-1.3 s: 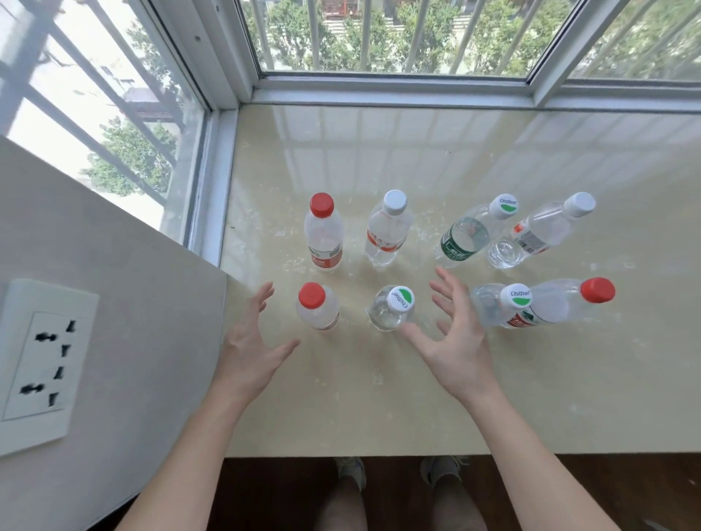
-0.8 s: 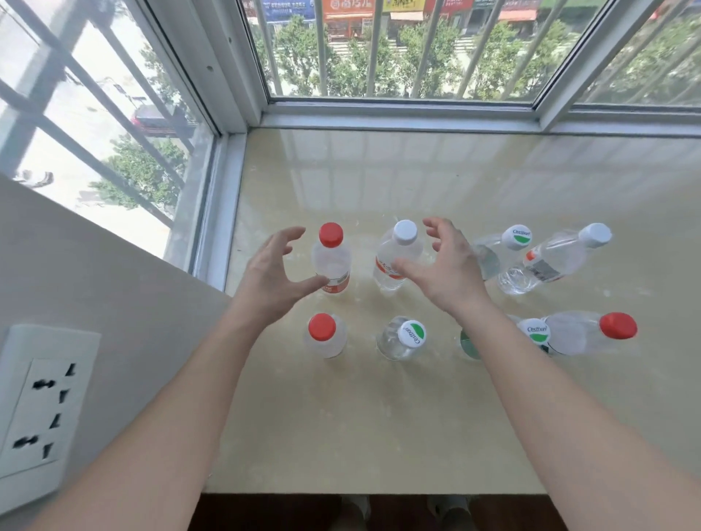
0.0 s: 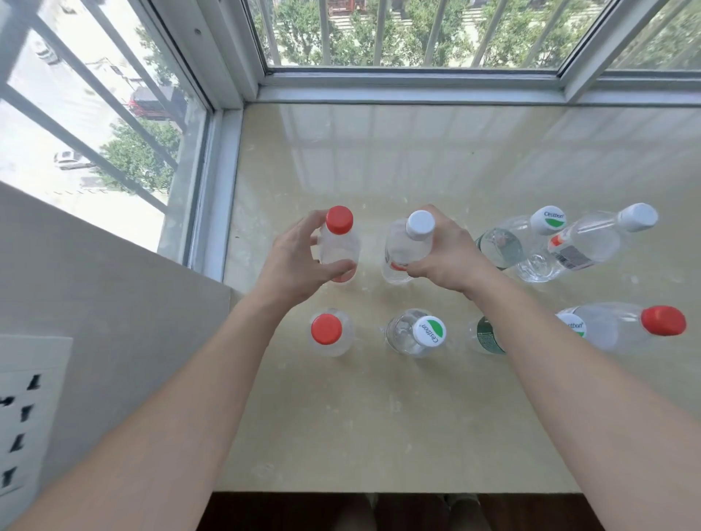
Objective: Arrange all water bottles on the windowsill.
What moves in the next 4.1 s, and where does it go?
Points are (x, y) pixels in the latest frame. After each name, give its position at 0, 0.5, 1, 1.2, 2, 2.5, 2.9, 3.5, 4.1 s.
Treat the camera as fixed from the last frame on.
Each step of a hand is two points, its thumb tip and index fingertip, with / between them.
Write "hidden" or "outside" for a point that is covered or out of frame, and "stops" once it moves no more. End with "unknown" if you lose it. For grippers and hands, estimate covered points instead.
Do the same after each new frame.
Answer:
left hand: (352, 265)/(339, 221) (351, 273)/(334, 223) (336, 262)/(307, 188) (388, 252)/(364, 171) (553, 269)/(521, 217) (548, 257)/(518, 216) (550, 265)/(527, 224) (540, 271)/(517, 228) (532, 272)/(513, 232)
right hand: (405, 268)/(408, 231) (404, 272)/(407, 214) (439, 263)/(450, 186) (547, 253)/(545, 187) (637, 265)/(633, 218) (604, 266)/(581, 216) (597, 272)/(594, 222) (586, 273)/(588, 233) (583, 275)/(584, 235)

